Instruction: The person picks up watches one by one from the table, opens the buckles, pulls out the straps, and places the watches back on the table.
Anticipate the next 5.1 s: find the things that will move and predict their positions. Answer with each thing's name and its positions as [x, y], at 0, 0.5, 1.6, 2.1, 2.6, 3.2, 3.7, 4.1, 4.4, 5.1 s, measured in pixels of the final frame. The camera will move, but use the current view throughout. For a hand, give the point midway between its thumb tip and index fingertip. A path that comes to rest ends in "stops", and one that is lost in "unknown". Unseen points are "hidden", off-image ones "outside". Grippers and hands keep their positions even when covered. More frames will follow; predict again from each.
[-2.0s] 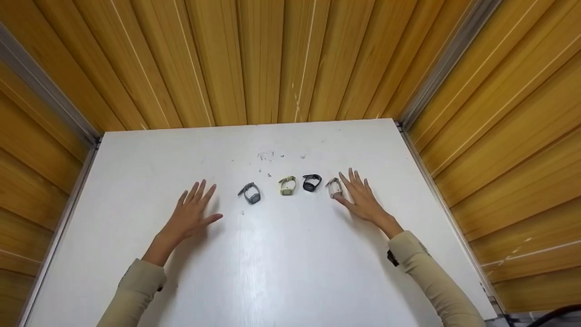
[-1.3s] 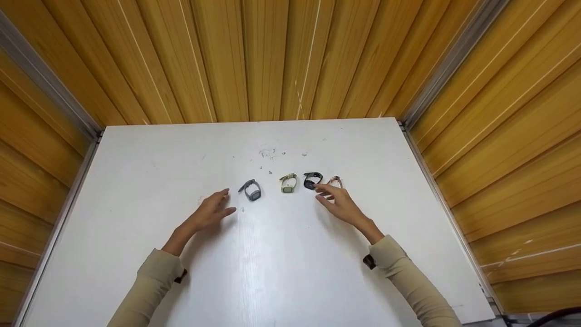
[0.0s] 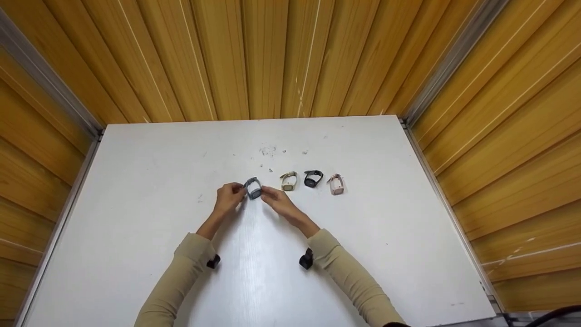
blue-gray watch: [253, 189] [256, 192] [270, 192] [273, 196] [273, 197] [280, 196] [281, 196] [283, 198] stops
left hand: [250, 191] [254, 193] [272, 196] [275, 200] [276, 200] [285, 199] [288, 200] stops
right hand: [266, 195] [269, 197] [283, 191] [286, 196] [288, 198] [293, 199] stops

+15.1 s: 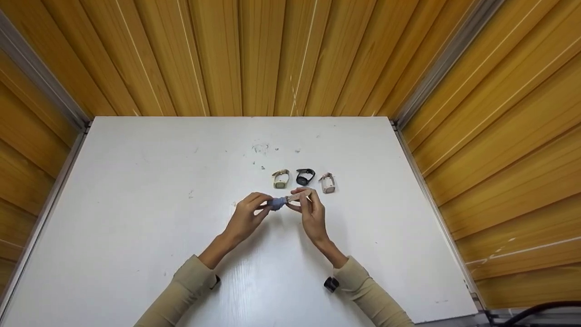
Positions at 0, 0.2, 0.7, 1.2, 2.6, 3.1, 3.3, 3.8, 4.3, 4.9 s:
left hand: [277, 208] [279, 208] [280, 208] [279, 207] [284, 200] [285, 201] [284, 202] [281, 196] [280, 196] [284, 203]
right hand: [303, 195] [303, 195] [298, 197] [291, 202] [287, 205] stops

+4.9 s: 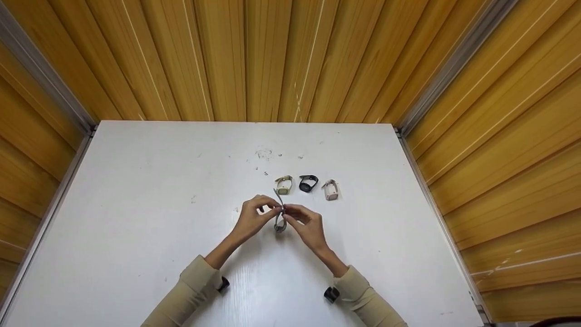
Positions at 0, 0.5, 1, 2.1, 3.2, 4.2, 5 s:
left hand: [286, 210] [283, 212] [287, 211] [288, 210] [283, 205] [279, 203] [273, 206]

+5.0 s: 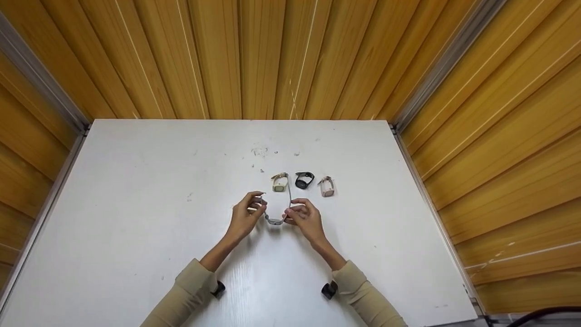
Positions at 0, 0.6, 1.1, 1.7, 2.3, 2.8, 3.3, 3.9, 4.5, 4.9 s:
blue-gray watch: [275, 219] [254, 213] [232, 200] stops
left hand: [269, 203] [244, 199] [222, 187] [223, 188] [243, 181] [269, 187] [275, 187] [278, 187] [278, 188] [274, 196]
right hand: [293, 209] [270, 201] [246, 189] [245, 190] [274, 189] [302, 192] [294, 188] [290, 190] [290, 181] [286, 192]

